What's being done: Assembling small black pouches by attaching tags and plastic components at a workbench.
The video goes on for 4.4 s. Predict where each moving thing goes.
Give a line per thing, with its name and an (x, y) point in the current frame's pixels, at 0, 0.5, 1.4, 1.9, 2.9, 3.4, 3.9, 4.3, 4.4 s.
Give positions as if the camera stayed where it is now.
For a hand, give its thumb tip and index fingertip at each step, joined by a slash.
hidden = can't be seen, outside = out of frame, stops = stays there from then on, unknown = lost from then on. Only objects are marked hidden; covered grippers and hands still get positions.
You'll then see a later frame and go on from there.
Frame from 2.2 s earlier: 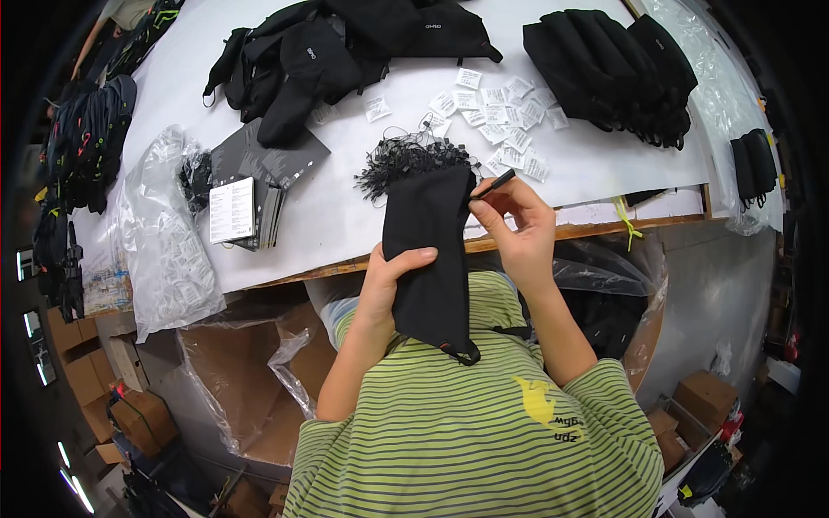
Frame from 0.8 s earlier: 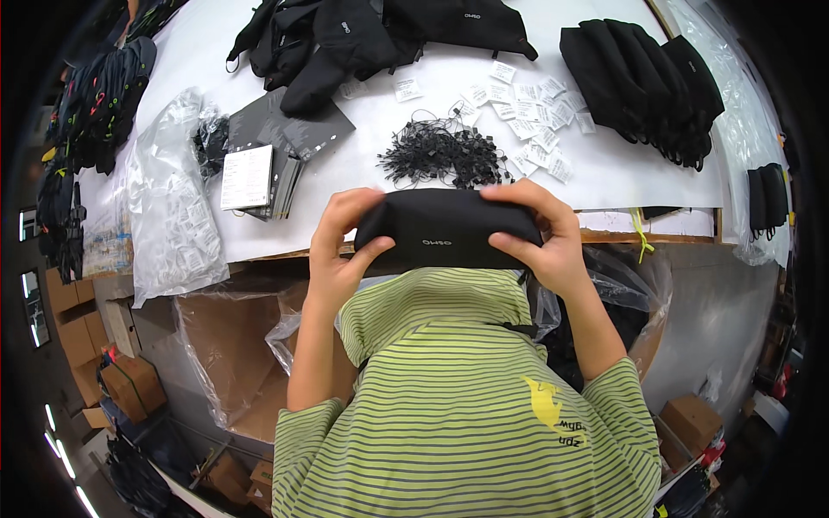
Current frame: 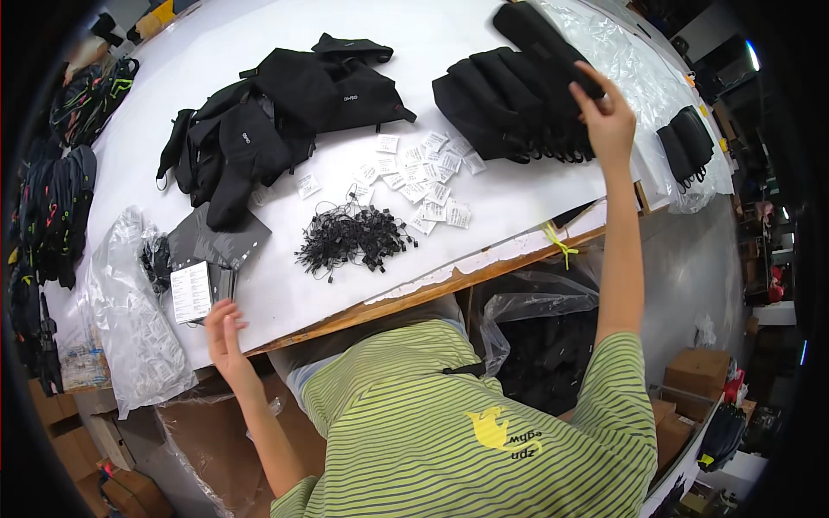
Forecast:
black zippered pouch: (547, 49) (558, 61) (562, 69) stops
black zippered pouch: hidden hidden hidden hidden hidden hidden hidden (294, 169) (315, 193)
black and white hang tag: (190, 293) (190, 291) (294, 307) (295, 307) (338, 322) (361, 336) (373, 339) (379, 278) (381, 258)
black plastic tag string: hidden hidden hidden (425, 230) (368, 294) (361, 297) (368, 288) (385, 277) (380, 252)
left hand: (223, 317)/(233, 305) (204, 296)/(187, 285) (294, 316)/(289, 311) (300, 315)/(292, 302) (347, 314)/(341, 289) (347, 312)/(348, 301) (276, 197)/(267, 189) (297, 193)/(293, 195) (327, 228)/(327, 226)
right hand: (569, 91)/(573, 69) (560, 102)/(562, 79) (482, 231)/(486, 225) (426, 235)/(427, 229) (363, 299)/(366, 294) (361, 303)/(366, 303) (381, 294)/(379, 301) (389, 281)/(388, 282) (384, 267)/(384, 267)

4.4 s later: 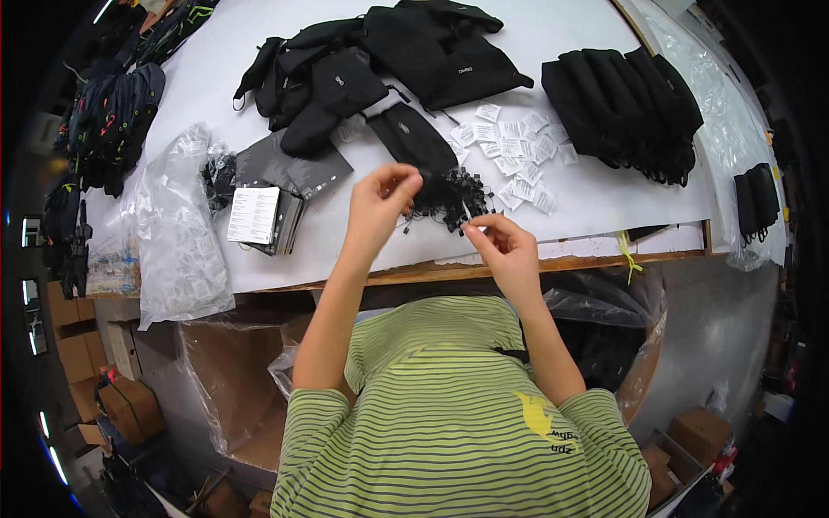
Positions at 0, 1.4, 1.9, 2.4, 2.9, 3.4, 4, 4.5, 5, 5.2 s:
black zippered pouch: (412, 140) (423, 195) (422, 196) (420, 200) (431, 226) (417, 260) (423, 269) (420, 281) (400, 310) (408, 321)
black and white hang tag: (469, 220) (452, 282) (453, 284) (463, 297) (479, 299) (480, 299) (482, 299) (470, 294) (528, 245) (547, 218)
black plastic tag string: (466, 215) (447, 256) (442, 257) hidden hidden hidden hidden hidden (477, 252) (497, 262)
left hand: (418, 177)/(417, 176) (436, 262)/(433, 261) (435, 264)/(430, 265) (452, 307)/(450, 301) (420, 256)/(425, 235) (410, 277)/(416, 260) (423, 316)/(435, 294) (415, 303)/(410, 290) (390, 321)/(381, 308) (405, 342)/(401, 332)
right hand: (468, 231)/(466, 230) (459, 248)/(457, 246) (447, 256)/(449, 252) (417, 241)/(426, 224) (470, 236)/(465, 223) (466, 274)/(458, 262) (471, 238)/(467, 231) (467, 304)/(465, 253) (528, 254)/(524, 239) (556, 221)/(549, 215)

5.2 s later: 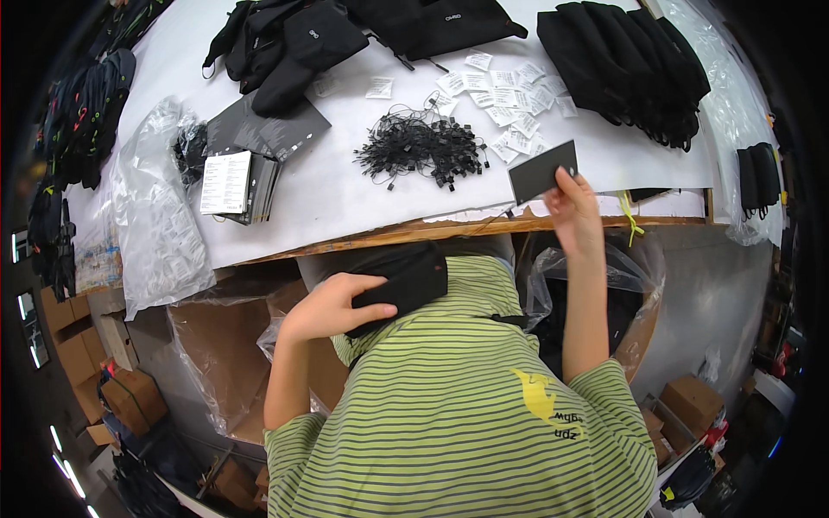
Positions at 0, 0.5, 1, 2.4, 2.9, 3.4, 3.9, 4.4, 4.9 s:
black zippered pouch: (395, 285) (410, 281) (412, 278) (417, 256) (415, 234) (386, 198) (378, 204) (429, 237) (423, 234)
black and white hang tag: (543, 172) (515, 176) (505, 171) hidden hidden hidden hidden hidden hidden
small white desiccant packet: (378, 88) (378, 88) (378, 88) (378, 88) (399, 117) hidden hidden hidden hidden
left hand: (393, 308)/(389, 297) (405, 304)/(398, 285) (405, 304)/(395, 285) (402, 128)/(401, 113) (401, 131)/(389, 114) (360, 219)/(365, 183) (382, 202)/(371, 182) (439, 234)/(434, 205) (433, 220)/(430, 203)
right hand: (553, 176)/(545, 169) (531, 154)/(517, 152) (523, 155)/(508, 158) (444, 280)/(455, 258) (454, 258)/(456, 243) (442, 233)/(439, 213) (474, 192)/(460, 216) (465, 165)/(464, 141) (465, 169)/(468, 159)

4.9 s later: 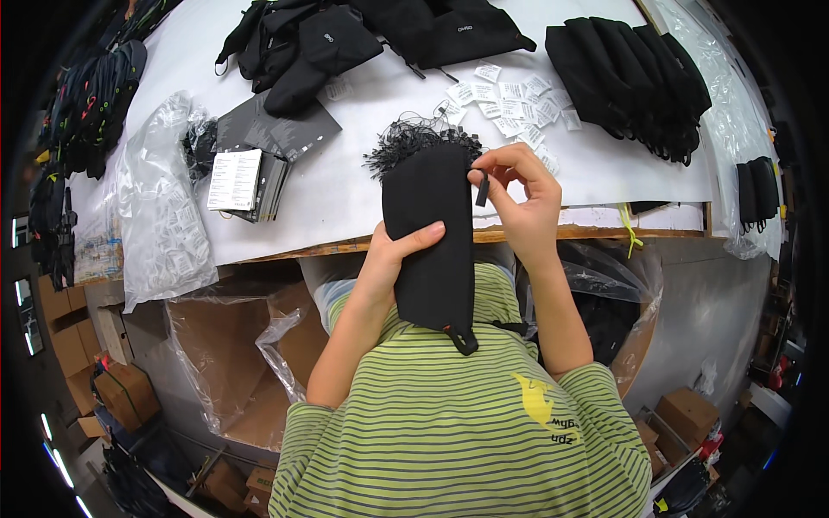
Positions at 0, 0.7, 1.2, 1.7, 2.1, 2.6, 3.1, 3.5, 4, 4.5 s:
black zippered pouch: (431, 240) (387, 205) (382, 210) (415, 207) (416, 228) (418, 232) (540, 121) (691, 51) (686, 61) (689, 59)
left hand: (441, 226)/(438, 210) (377, 177)/(396, 174) (367, 190)/(387, 186) (354, 214)/(337, 187) (370, 225)/(361, 200) (382, 230)/(373, 211) (339, 219)/(338, 191) (291, 204)/(298, 196) (260, 196)/(241, 176) (233, 191)/(232, 177)
right hand: (475, 178)/(478, 169) (440, 282)/(443, 271) (430, 278)/(392, 248) (468, 235)/(460, 193) (466, 231)/(469, 196) (472, 229)/(463, 198) (580, 153)/(584, 126) (698, 82)/(707, 68) (690, 81)/(693, 57) (493, 171)/(498, 166)

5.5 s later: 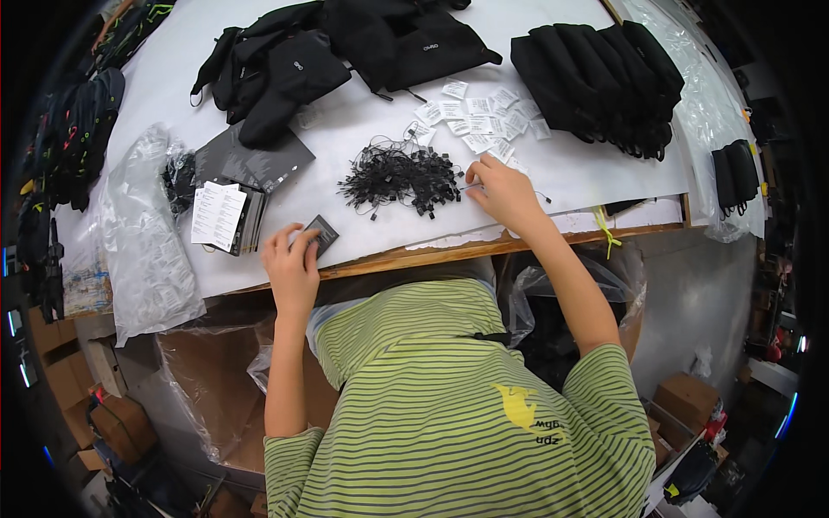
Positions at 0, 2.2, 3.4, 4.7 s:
black zippered pouch: (307, 69) (315, 94) (350, 182) (338, 195)
black zippered pouch: hidden (359, 30) (360, 160) (360, 160)
black and white hang tag: (315, 238) (448, 270) (417, 235) (396, 244)
black plastic tag string: (466, 186) (461, 226) (405, 229) (406, 250)
left hand: (312, 244)/(306, 228) (295, 80)/(291, 76) (385, 243)/(379, 239) (401, 263)/(403, 270)
right hand: (473, 187)/(477, 182) (470, 231)/(468, 238) (416, 234)/(416, 225) (414, 251)/(407, 233)

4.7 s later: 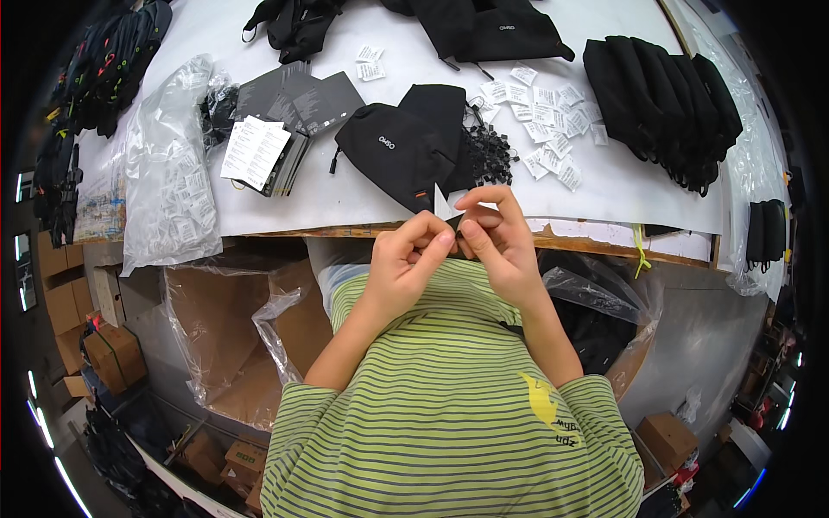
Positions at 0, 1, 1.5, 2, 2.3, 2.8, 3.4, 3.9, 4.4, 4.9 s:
black zippered pouch: (392, 153) (391, 163) (385, 155) (419, 185) (421, 208) (415, 213) (407, 220) (419, 245) (381, 239) (409, 270)
black and white hang tag: (448, 214) (445, 222) (442, 236) (439, 248) (457, 261) (449, 278) (460, 281) (466, 277) (492, 232) (551, 177)
black plastic tag string: (455, 223) (449, 240) hidden hidden hidden hidden hidden hidden (457, 216) (504, 222)
left hand: (447, 235)/(446, 242) (448, 247)/(442, 237) (456, 278)/(449, 262) (391, 210)/(389, 198) (398, 231)/(403, 216) (387, 239)/(399, 222) (388, 244)/(400, 227) (420, 283)/(421, 243) (373, 254)/(366, 240) (400, 299)/(381, 285)
right hand: (464, 225)/(461, 205) (456, 241)/(456, 223) (411, 195)/(404, 169) (460, 203)/(455, 188) (471, 218)/(463, 199) (460, 243)/(451, 223) (467, 245)/(459, 223) (458, 236)/(446, 215) (498, 239)/(495, 223) (559, 168)/(544, 170)

